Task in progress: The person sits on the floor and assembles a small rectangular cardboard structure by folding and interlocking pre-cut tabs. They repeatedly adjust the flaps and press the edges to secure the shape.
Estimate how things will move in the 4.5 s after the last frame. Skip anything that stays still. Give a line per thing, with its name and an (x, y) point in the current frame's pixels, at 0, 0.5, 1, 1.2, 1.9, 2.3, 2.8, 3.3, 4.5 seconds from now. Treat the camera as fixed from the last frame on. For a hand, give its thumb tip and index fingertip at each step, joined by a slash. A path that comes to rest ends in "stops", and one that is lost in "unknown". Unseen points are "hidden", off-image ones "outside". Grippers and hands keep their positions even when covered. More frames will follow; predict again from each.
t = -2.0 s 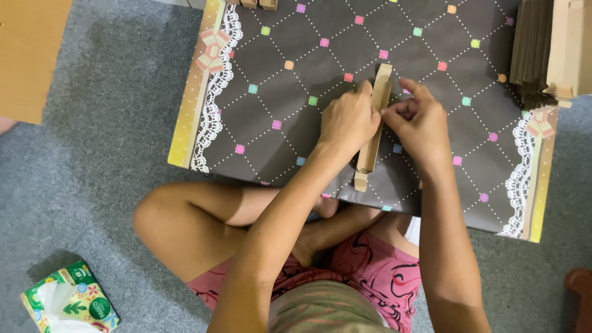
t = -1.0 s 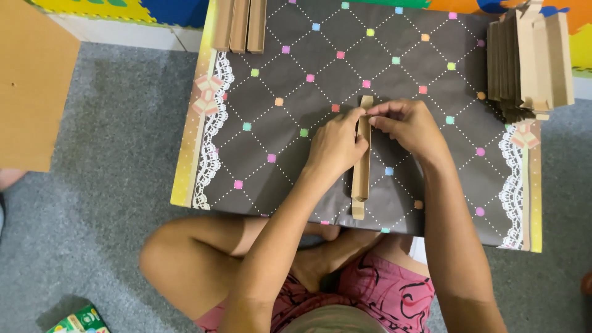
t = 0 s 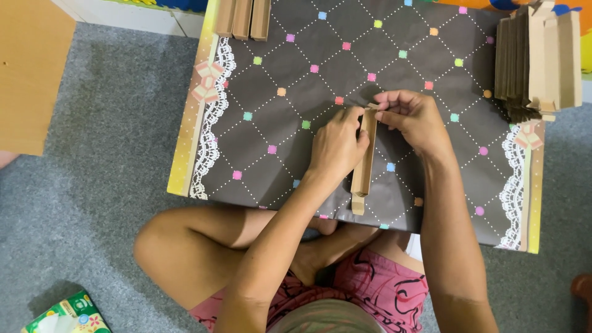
left hand: (361, 134)/(361, 115) (363, 134)/(362, 112) (364, 135)/(364, 111) (364, 135)/(364, 111) (363, 136)/(363, 114) (363, 136)/(363, 113) (364, 133)/(365, 110) (363, 145)/(367, 111) (357, 191)/(356, 188)
right hand: (374, 119)/(377, 100) (376, 119)/(375, 107) (375, 119)/(372, 108) (368, 119)/(369, 108) (376, 113)/(370, 110) (374, 116)/(370, 112) (385, 121)/(386, 94) (381, 137)/(387, 116) (373, 174)/(369, 165)

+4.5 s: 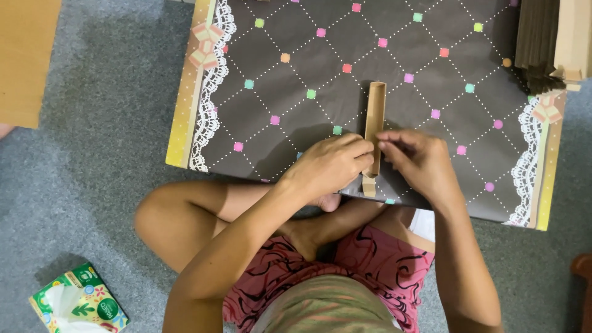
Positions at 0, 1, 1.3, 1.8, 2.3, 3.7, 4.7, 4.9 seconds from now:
narrow brown cardboard tray: (375, 129) (380, 124) (380, 122) stops
left hand: (364, 165)/(363, 162) (372, 171)/(391, 150) (370, 171)/(387, 152) (370, 170)/(383, 152) (362, 165)/(381, 155) (364, 163)/(373, 157) (374, 159)/(378, 158) (377, 156)/(391, 151)
right hand: (382, 146)/(378, 137) (378, 171)/(379, 164) (381, 170)/(378, 168) (379, 183)/(380, 177) (381, 172)/(382, 168) (377, 164)/(379, 161) (376, 173)/(382, 164) (377, 168)/(387, 164)

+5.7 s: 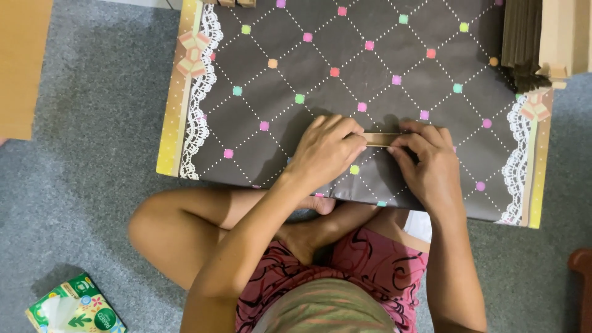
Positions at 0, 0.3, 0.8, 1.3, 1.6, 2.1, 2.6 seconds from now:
narrow brown cardboard tray: (376, 140) (369, 138) (364, 136) (356, 133) (359, 135) (352, 136) (345, 139)
left hand: (362, 142)/(355, 147) (362, 145)/(361, 137) (351, 130)/(351, 135) (325, 139)/(324, 127) (340, 144)/(339, 141) (339, 146)/(338, 143) (337, 151)/(338, 139)
right hand: (392, 149)/(395, 146) (372, 148)/(376, 137) (369, 134)/(367, 127) (372, 142)/(375, 134) (368, 142)/(371, 138) (358, 146)/(363, 143) (352, 149)/(353, 144)

